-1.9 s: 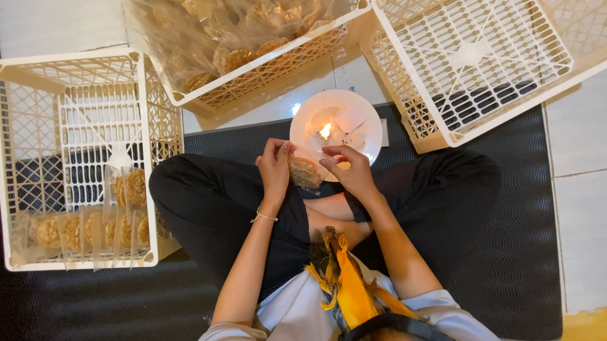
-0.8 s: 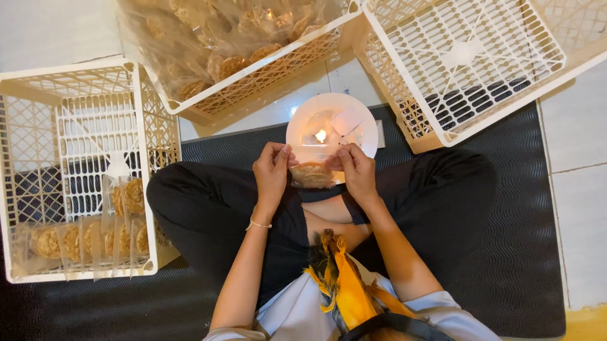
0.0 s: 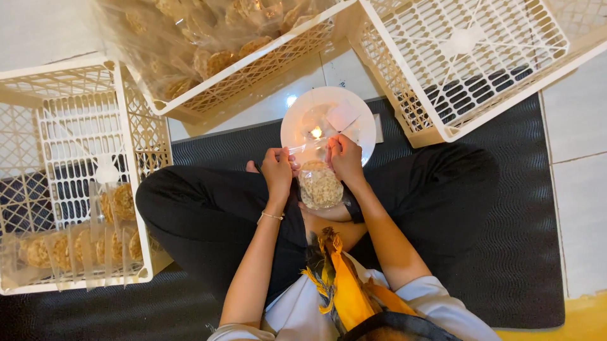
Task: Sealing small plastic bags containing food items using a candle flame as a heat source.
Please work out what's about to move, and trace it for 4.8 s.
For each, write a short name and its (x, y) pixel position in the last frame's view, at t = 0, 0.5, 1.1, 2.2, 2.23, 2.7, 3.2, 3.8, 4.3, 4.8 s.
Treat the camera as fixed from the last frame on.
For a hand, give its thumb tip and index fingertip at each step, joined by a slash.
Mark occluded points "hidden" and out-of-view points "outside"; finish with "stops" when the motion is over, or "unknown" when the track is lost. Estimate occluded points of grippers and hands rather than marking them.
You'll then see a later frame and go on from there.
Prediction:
left hand: (284, 148)/(289, 152) (282, 148)/(287, 152) (282, 145)/(286, 149) (288, 143)/(291, 147) (288, 143)/(291, 147) (291, 143)/(296, 149) (288, 141)/(293, 148) (291, 141)/(296, 147) (293, 142)/(297, 147) (300, 144)/(303, 151)
right hand: (333, 140)/(327, 150) (331, 137)/(326, 147) (331, 134)/(326, 145) (337, 136)/(329, 145) (337, 136)/(329, 145) (340, 137)/(334, 148) (344, 146)/(336, 153) (335, 147)/(334, 148) (332, 151)/(334, 145) (326, 149)/(328, 143)

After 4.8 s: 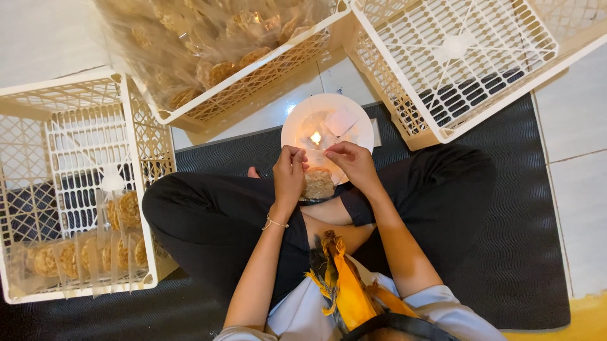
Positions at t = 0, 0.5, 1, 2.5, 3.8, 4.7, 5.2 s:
clear plastic bag with a round cracker: (318, 182) (319, 184) (316, 185) (312, 178) (315, 175) (321, 181) (325, 195)
left hand: (300, 150)/(303, 157) (301, 150)/(303, 157) (296, 151)/(299, 158) (289, 143)/(292, 148) (293, 140)/(296, 144) (302, 145)/(307, 150) (310, 163)/(313, 169)
right hand: (325, 155)/(327, 148) (330, 154)/(331, 149) (335, 154)/(333, 140) (332, 142)/(326, 150) (336, 138)/(331, 146) (341, 150)/(339, 151) (338, 169)/(338, 166)

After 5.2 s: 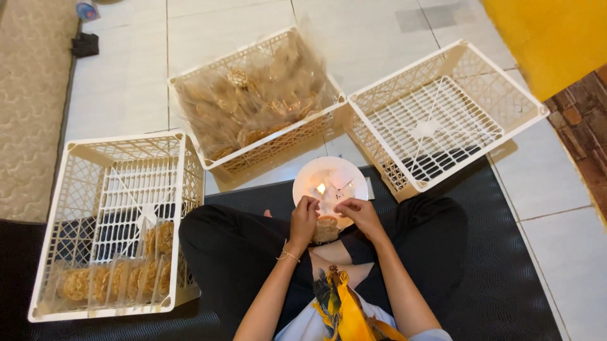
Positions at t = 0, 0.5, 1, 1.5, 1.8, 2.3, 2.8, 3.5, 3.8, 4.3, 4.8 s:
left hand: (315, 200)/(316, 206) (315, 204)/(318, 210) (318, 207)/(318, 208) (312, 201)/(314, 206) (310, 199)/(312, 205) (305, 193)/(309, 197) (308, 195)/(311, 199) (306, 193)/(307, 199) (305, 191)/(307, 197) (308, 190)/(309, 195) (311, 190)/(312, 196)
right hand: (336, 208)/(336, 206) (337, 208)/(336, 206) (341, 208)/(338, 208) (340, 202)/(339, 202) (343, 204)/(340, 207) (349, 194)/(344, 197) (342, 195)/(340, 201) (339, 190)/(335, 196) (339, 188)/(336, 195) (341, 188)/(338, 195) (345, 190)/(341, 196)

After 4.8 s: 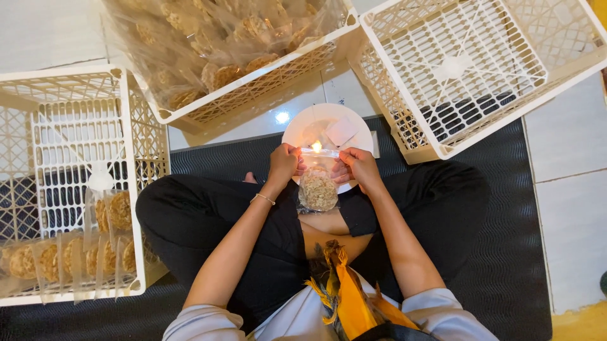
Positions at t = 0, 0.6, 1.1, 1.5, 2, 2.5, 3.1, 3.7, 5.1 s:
clear plastic bag with a round cracker: (318, 188) (319, 188) (320, 188) (321, 190) (324, 191) (325, 190) (330, 191) (325, 189) (315, 192)
left hand: (298, 147)/(299, 154) (299, 147)/(300, 153) (302, 146)/(304, 153) (305, 148)/(307, 154) (310, 159)/(312, 165) (315, 159)/(315, 164) (327, 165)/(325, 169) (314, 162)/(315, 164) (301, 155)/(302, 160)
right hand: (342, 152)/(337, 158) (344, 152)/(338, 159) (347, 154)/(341, 161) (350, 157)/(344, 164) (339, 164)/(340, 159) (334, 168)/(334, 155) (336, 169)/(334, 162) (338, 160)/(337, 143) (336, 158)/(333, 162)

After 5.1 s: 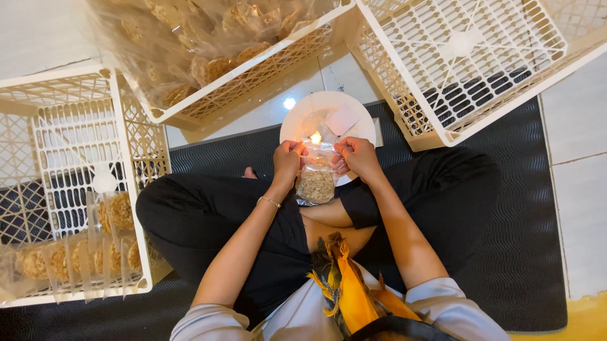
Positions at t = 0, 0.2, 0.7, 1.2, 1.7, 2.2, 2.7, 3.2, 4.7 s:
left hand: (300, 144)/(302, 149) (301, 143)/(303, 148) (304, 143)/(306, 147) (306, 143)/(308, 147) (307, 144)/(310, 148) (309, 150)/(313, 155) (316, 156)/(318, 160) (319, 155)/(319, 159) (302, 146)/(307, 150)

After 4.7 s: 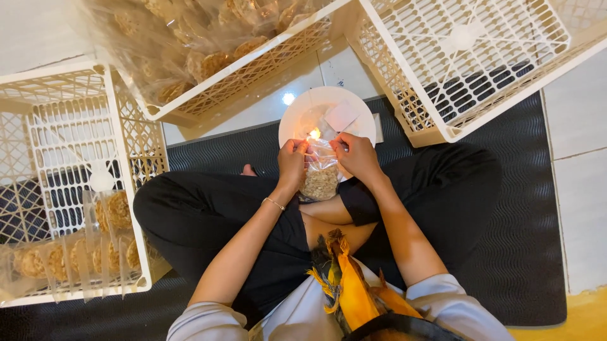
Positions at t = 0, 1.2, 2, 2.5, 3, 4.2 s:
clear plastic bag with a round cracker: (320, 179) (321, 177) (323, 178) (332, 185) (307, 240) (218, 335)
left hand: (304, 142)/(308, 146) (310, 140)/(312, 145) (317, 143)/(318, 150) (325, 163)/(327, 168) (292, 216)/(299, 225) (199, 312)/(208, 315)
right hand: (335, 145)/(335, 150) (340, 147)/(341, 152) (346, 150)/(344, 155) (335, 167)/(335, 163) (301, 218)/(294, 212) (202, 316)/(165, 320)

